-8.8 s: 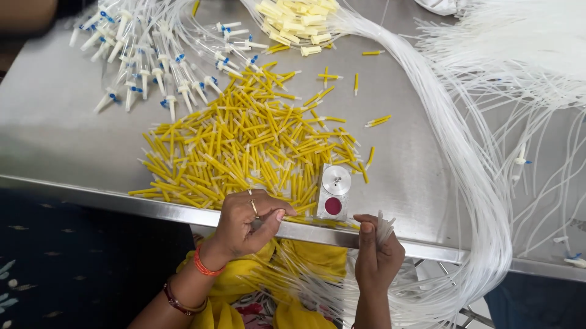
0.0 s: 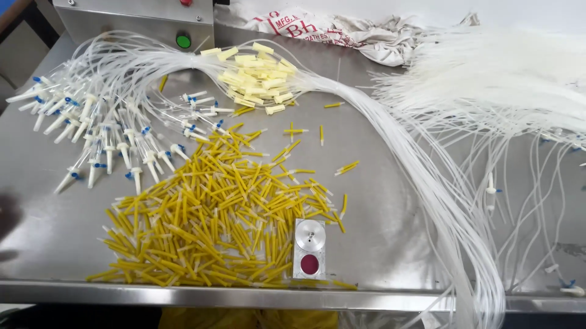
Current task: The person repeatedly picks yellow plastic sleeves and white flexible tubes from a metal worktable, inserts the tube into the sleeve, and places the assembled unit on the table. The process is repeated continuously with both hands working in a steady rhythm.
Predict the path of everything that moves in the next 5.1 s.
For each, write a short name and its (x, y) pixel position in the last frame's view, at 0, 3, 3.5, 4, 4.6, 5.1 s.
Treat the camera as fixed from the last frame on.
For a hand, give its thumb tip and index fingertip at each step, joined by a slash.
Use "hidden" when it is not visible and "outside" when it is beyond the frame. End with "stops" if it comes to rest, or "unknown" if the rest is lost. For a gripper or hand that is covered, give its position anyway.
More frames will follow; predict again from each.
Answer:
bunch of white flexible tubes: hidden hidden hidden (432, 290) (383, 281) (377, 276)
yellow plastic sleeve: hidden hidden hidden hidden (288, 241) (303, 259)

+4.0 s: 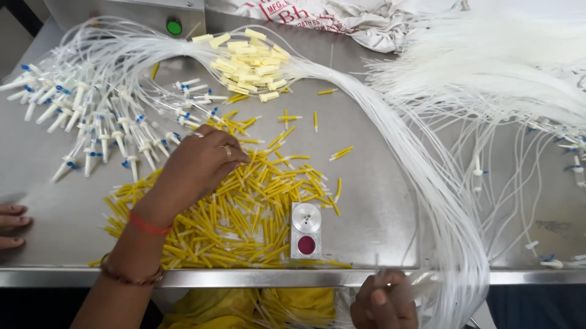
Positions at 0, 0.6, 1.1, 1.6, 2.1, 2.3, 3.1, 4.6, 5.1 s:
bunch of white flexible tubes: (417, 287) (368, 279) (362, 274) (333, 270) (347, 275) (333, 270) (362, 289) (367, 269) (373, 270)
yellow plastic sleeve: hidden (274, 240) (289, 258) (304, 271) (310, 263) (309, 268) (306, 288) hidden hidden
yellow plastic sleeve: hidden hidden hidden hidden hidden hidden hidden (260, 225) (241, 210)
left hand: (237, 165)/(243, 158) (263, 234)/(265, 225) (285, 265)/(292, 256) (298, 274)/(301, 264) (306, 268)/(306, 262) (304, 269)/(303, 264) (292, 288)/(299, 281) (251, 230)/(253, 226) (239, 220)/(245, 215)
right hand: (377, 293)/(380, 280) (339, 281)/(345, 276) (345, 278)/(342, 271) (328, 279)/(335, 272) (331, 276)/(335, 275) (325, 278)/(334, 277) (317, 293)/(321, 290) (339, 274)/(340, 275) (345, 278)/(345, 273)

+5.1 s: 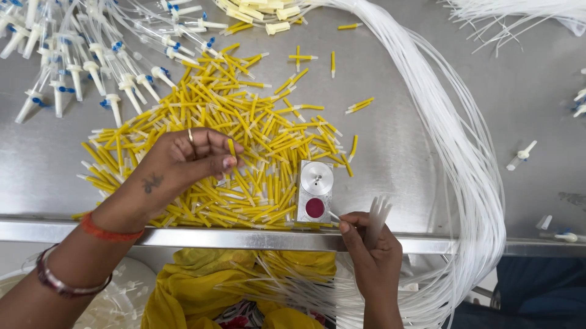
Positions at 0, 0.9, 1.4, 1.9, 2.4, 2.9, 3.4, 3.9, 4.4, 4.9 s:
bunch of white flexible tubes: (376, 219) (471, 290) (401, 225) (349, 206) (366, 220) (352, 232) (351, 236) (340, 241) (384, 217) (278, 288)
yellow plastic sleeve: hidden hidden hidden (308, 202) (295, 210) (309, 231) (311, 231) (289, 234) (265, 238) hidden
left hand: (230, 163)/(238, 157) (335, 257)/(337, 251) (241, 194)/(248, 191) (304, 208)/(307, 197) (294, 221)/(292, 213) (294, 233)/(301, 225) (295, 238)/(303, 228) (295, 242)/(303, 235) (252, 214)/(254, 211) (244, 182)/(240, 174)
right hand: (346, 226)/(346, 220) (429, 279)/(424, 269) (361, 231)/(362, 227) (337, 220)/(343, 217) (334, 228)/(336, 225) (323, 240)/(325, 234) (318, 242)/(322, 238) (309, 244)/(312, 242) (365, 223)/(353, 207) (289, 278)/(291, 271)

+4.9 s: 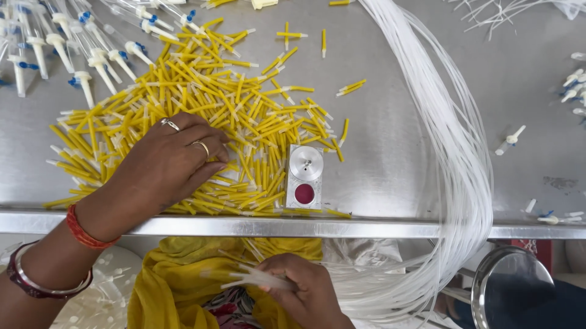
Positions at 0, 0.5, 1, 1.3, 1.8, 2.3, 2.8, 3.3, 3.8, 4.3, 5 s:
bunch of white flexible tubes: (264, 279) (352, 213) (334, 199) (323, 193) (349, 216) (342, 219) (335, 224) (334, 226) (378, 199) (355, 204) (326, 195)
yellow plastic sleeve: hidden (287, 191) (298, 194) (297, 203) (295, 216) (299, 220) (296, 222) hidden hidden hidden hidden
left hand: (224, 169)/(220, 160) (285, 198)/(289, 189) (291, 200)/(294, 193) (294, 199)/(296, 193) (285, 218)/(295, 208) (290, 221)/(297, 211) (284, 224)/(290, 213) (277, 230)/(279, 222) (223, 164)/(220, 162) (266, 188)/(273, 181) (290, 200)/(293, 197)
right hand: (276, 268)/(278, 261) (326, 213)/(328, 204) (325, 205)/(334, 206) (320, 206)/(328, 204) (313, 223)/(314, 218) (306, 225)/(310, 221) (305, 223)/(305, 217) (315, 221)/(309, 212) (347, 205)/(349, 201) (329, 209)/(332, 203) (321, 210)/(329, 209)

